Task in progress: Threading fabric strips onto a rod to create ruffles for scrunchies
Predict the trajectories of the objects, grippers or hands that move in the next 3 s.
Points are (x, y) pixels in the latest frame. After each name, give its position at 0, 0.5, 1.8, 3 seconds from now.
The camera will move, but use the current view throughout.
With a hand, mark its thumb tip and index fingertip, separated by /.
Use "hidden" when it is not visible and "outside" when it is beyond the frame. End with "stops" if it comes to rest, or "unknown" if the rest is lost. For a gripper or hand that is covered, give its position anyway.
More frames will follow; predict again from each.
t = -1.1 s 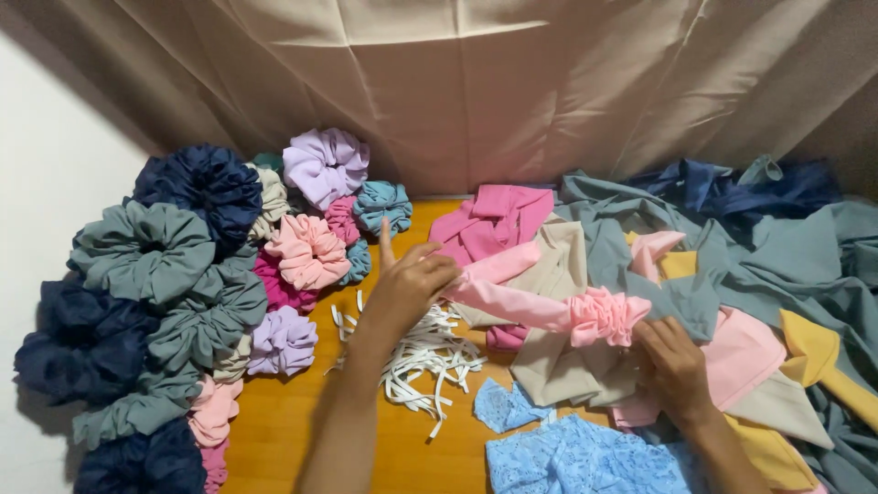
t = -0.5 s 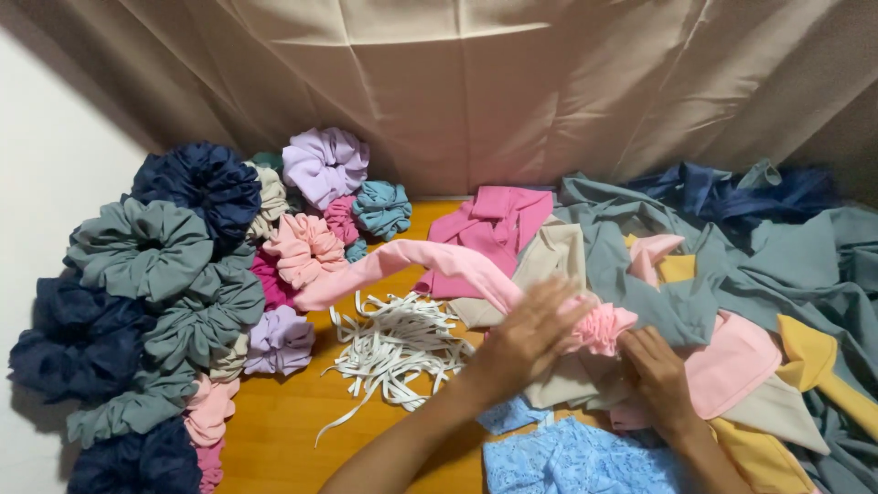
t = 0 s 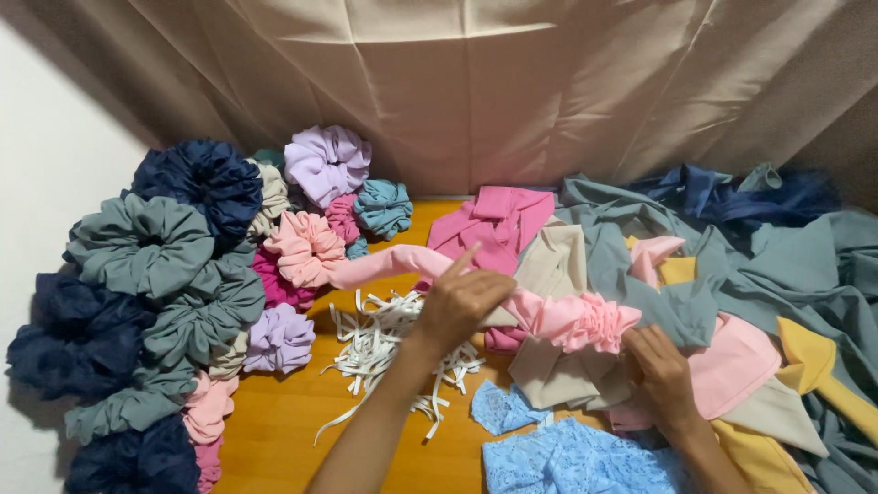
light pink fabric tube: (528, 307) (551, 319) stops
left hand: (516, 289)/(516, 285) (544, 305)/(558, 287) (547, 312)/(538, 307) (541, 315)/(538, 306)
right hand: (631, 345)/(622, 336) (625, 357)/(608, 342) (612, 356)/(604, 348) (618, 359)/(607, 346)

